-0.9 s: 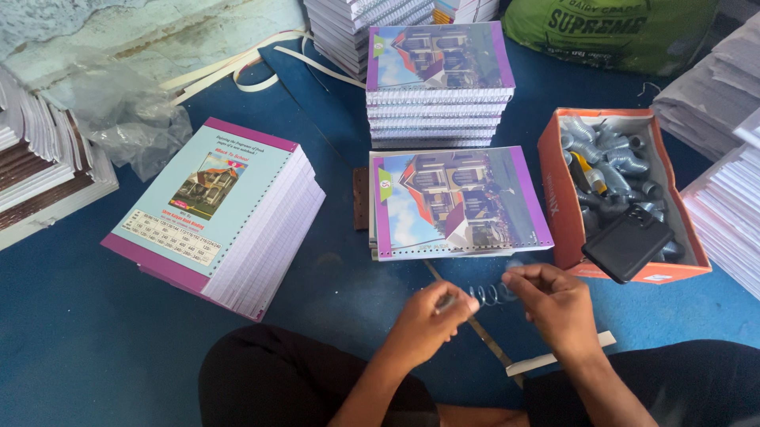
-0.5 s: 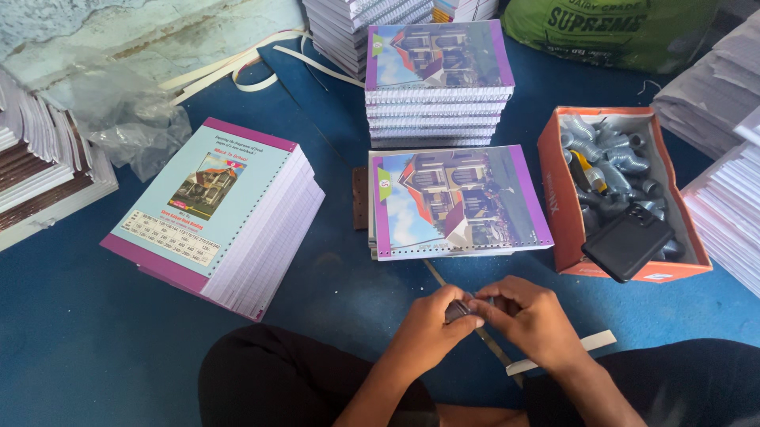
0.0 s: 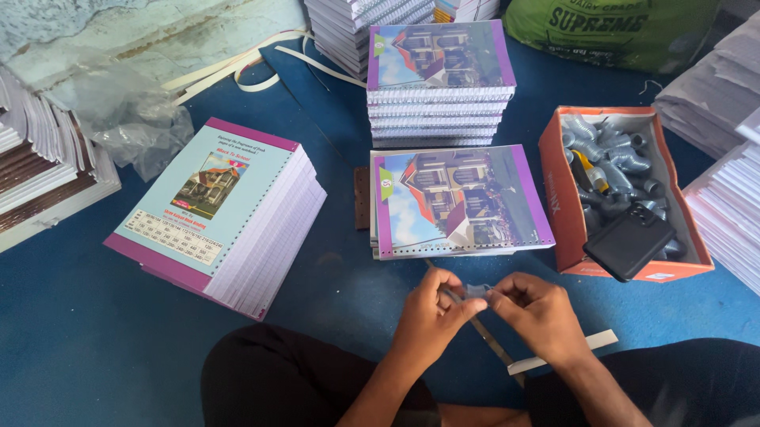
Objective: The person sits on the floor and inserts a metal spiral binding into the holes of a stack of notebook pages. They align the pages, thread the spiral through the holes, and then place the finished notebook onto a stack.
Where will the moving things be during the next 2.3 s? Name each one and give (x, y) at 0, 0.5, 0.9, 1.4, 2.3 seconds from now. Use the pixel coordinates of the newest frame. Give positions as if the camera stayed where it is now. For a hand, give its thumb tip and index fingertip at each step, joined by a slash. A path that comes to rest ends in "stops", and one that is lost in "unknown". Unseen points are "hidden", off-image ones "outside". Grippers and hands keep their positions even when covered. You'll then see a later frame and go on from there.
spiral binding coil: (475, 292) (488, 286) (484, 287) (508, 263) (485, 247)
left hand: (481, 304)/(460, 288) (454, 291)/(458, 286) (480, 301)/(478, 298) (384, 248)/(386, 265) (229, 247)/(233, 260)
right hand: (491, 297)/(492, 300) (505, 286)/(504, 291) (501, 289)/(502, 296) (561, 255)/(561, 269) (646, 243)/(643, 250)

